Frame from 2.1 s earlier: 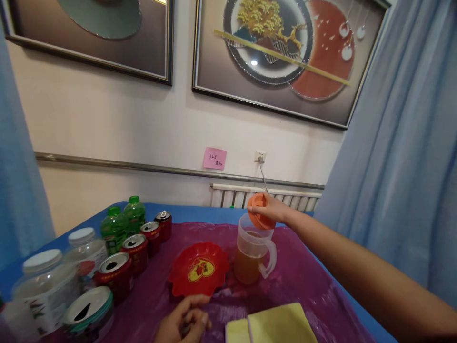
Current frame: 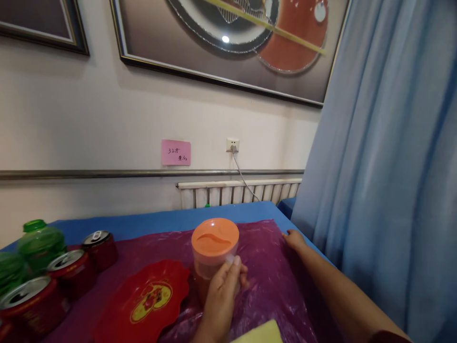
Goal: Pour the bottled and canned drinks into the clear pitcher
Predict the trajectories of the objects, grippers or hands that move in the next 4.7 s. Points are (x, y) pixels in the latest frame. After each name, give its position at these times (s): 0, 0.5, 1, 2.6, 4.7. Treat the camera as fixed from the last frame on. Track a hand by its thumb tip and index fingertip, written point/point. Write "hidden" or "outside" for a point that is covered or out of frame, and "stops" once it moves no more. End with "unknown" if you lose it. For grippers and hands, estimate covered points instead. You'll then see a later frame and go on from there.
clear plastic pitcher: (213, 271) hidden hidden (176, 303) (210, 272)
orange pitcher lid: (215, 236) hidden hidden (194, 250) (215, 241)
purple plastic sheet: (193, 313) (187, 302) (227, 300) (218, 322) hidden
right hand: (279, 233)/(281, 230) (269, 223)/(271, 221) (272, 208)/(272, 212) (279, 186)/(282, 190) unknown

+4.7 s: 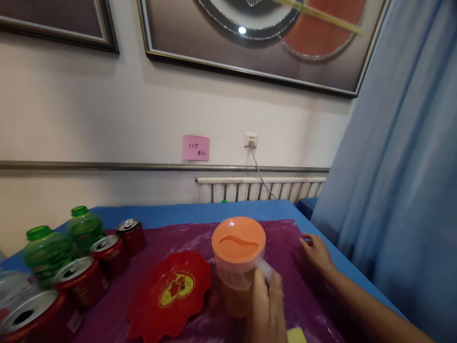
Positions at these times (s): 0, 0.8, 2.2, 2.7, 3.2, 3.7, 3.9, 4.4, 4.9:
left hand: (270, 280)/(270, 285) (277, 263)/(280, 263) unknown

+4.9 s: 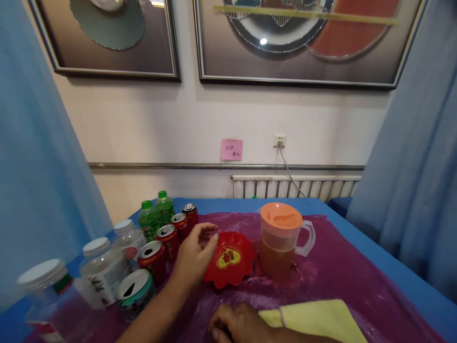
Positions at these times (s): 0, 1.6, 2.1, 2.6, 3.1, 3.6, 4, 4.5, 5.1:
teal green can: (136, 294) hidden (240, 258) (237, 254) (225, 245) stops
right hand: (214, 341)/(208, 332) (219, 323)/(220, 290) (231, 284)/(245, 251) (228, 288)/(239, 246) (239, 275)/(245, 246) (265, 276)/(260, 265) (318, 232)/(322, 229) (309, 223)/(304, 233) (307, 219)/(308, 233)

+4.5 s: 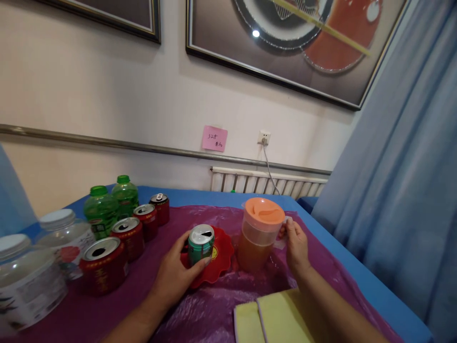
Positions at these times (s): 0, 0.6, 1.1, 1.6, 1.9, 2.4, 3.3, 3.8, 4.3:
clear plastic pitcher: (258, 238) (258, 239) (253, 206) (252, 231) (253, 237) (251, 240) (248, 244) (250, 245) (251, 248)
orange pitcher lid: (264, 211) (264, 212) (255, 177) (244, 205) (241, 214) (239, 217) (232, 225) (232, 226) (233, 229)
teal green can: (201, 245) (201, 246) (199, 250) (200, 254) stops
left hand: (207, 254)/(196, 231) (207, 257)/(196, 233) (204, 261)/(195, 237) (202, 271)/(195, 240) (207, 273)/(199, 240) (208, 272)/(200, 240) (209, 272)/(203, 242) stops
right hand: (290, 219)/(283, 229) (288, 216)/(286, 230) (280, 174)/(284, 190) (267, 193)/(272, 206) (262, 197)/(272, 212) (258, 200)/(270, 213) (251, 205)/(266, 218) (251, 206)/(268, 219) (251, 209)/(267, 220)

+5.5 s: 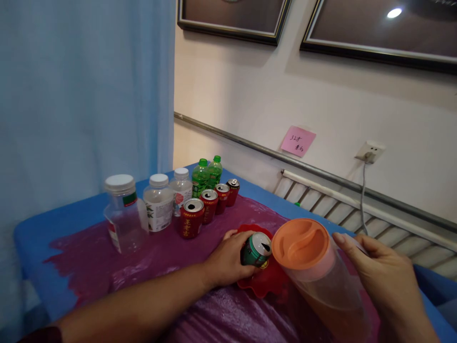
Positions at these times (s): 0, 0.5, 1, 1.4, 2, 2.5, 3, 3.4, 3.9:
right hand: (335, 235)/(357, 263) (334, 236)/(354, 262) (334, 237)/(351, 262) (334, 237)/(348, 260) (333, 238)/(347, 259) stops

